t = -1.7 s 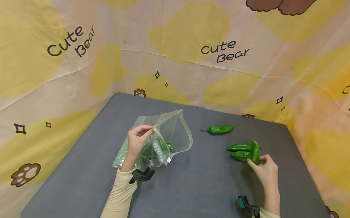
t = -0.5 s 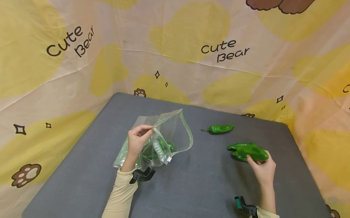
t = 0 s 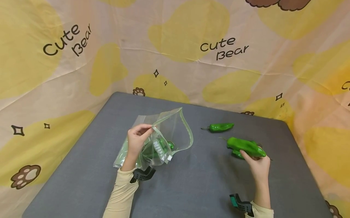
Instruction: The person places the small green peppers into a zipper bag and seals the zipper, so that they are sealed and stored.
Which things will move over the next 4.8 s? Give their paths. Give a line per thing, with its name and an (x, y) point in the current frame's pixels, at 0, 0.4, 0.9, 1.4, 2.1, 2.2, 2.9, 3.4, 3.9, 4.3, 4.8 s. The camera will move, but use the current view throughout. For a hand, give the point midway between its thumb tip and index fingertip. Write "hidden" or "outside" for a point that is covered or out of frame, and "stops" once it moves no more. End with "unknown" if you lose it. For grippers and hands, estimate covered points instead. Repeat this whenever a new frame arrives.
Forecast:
green pepper: (246, 147) (241, 143) (236, 143) (233, 142) (221, 142) (218, 141) (209, 140) (201, 138) (195, 136) (187, 134) (187, 136)
right hand: (244, 151) (240, 147) (234, 147) (232, 146) (220, 145) (218, 145) (209, 143) (200, 140) (195, 138) (188, 136) (187, 137)

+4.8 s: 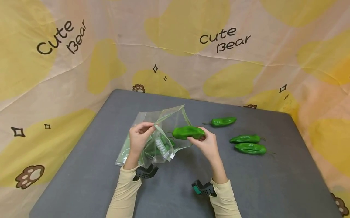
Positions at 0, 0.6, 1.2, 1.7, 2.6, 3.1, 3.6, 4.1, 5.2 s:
green pepper: (188, 133) (183, 134) (179, 137) (174, 137) (169, 136) (168, 136) (169, 142) (170, 139) (171, 140)
right hand: (188, 134) (184, 133) (184, 133) (181, 138) (179, 137) (180, 140) (181, 139) (193, 139) (222, 141)

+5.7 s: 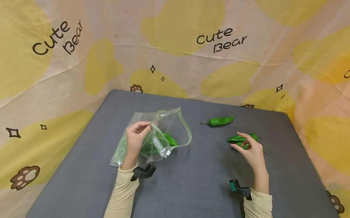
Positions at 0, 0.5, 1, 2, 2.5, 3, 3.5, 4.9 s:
right hand: (233, 140) (239, 142) (242, 143) (245, 148) (246, 146) (246, 145) (246, 146) (245, 143)

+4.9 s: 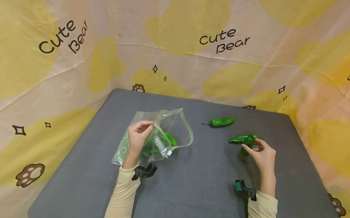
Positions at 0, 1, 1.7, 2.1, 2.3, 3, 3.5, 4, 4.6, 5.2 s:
green pepper: (248, 145) (242, 142) (241, 140) (238, 138) (238, 137) (232, 137) (223, 135) (215, 134) (202, 136) (193, 138)
right hand: (247, 143) (241, 144) (240, 140) (237, 139) (237, 138) (230, 136) (222, 135) (214, 134) (202, 135) (194, 138)

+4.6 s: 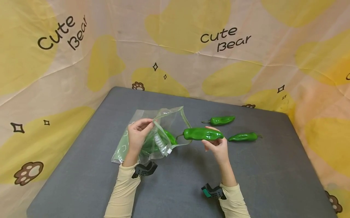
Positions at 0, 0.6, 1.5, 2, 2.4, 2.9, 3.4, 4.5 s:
green pepper: (203, 134) (194, 136) (187, 139) (182, 138) (179, 140) (175, 137) (172, 137) (167, 133)
right hand: (202, 134) (194, 137) (191, 137) (187, 139) (185, 140) (185, 140) (181, 141) (179, 139)

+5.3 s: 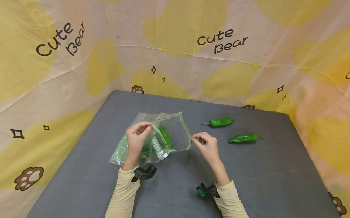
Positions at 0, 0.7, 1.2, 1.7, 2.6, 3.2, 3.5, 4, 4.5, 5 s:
right hand: (189, 139) (223, 133) (233, 134) (235, 134) (238, 139) (239, 138) (239, 137) (242, 137) (245, 135) (244, 134)

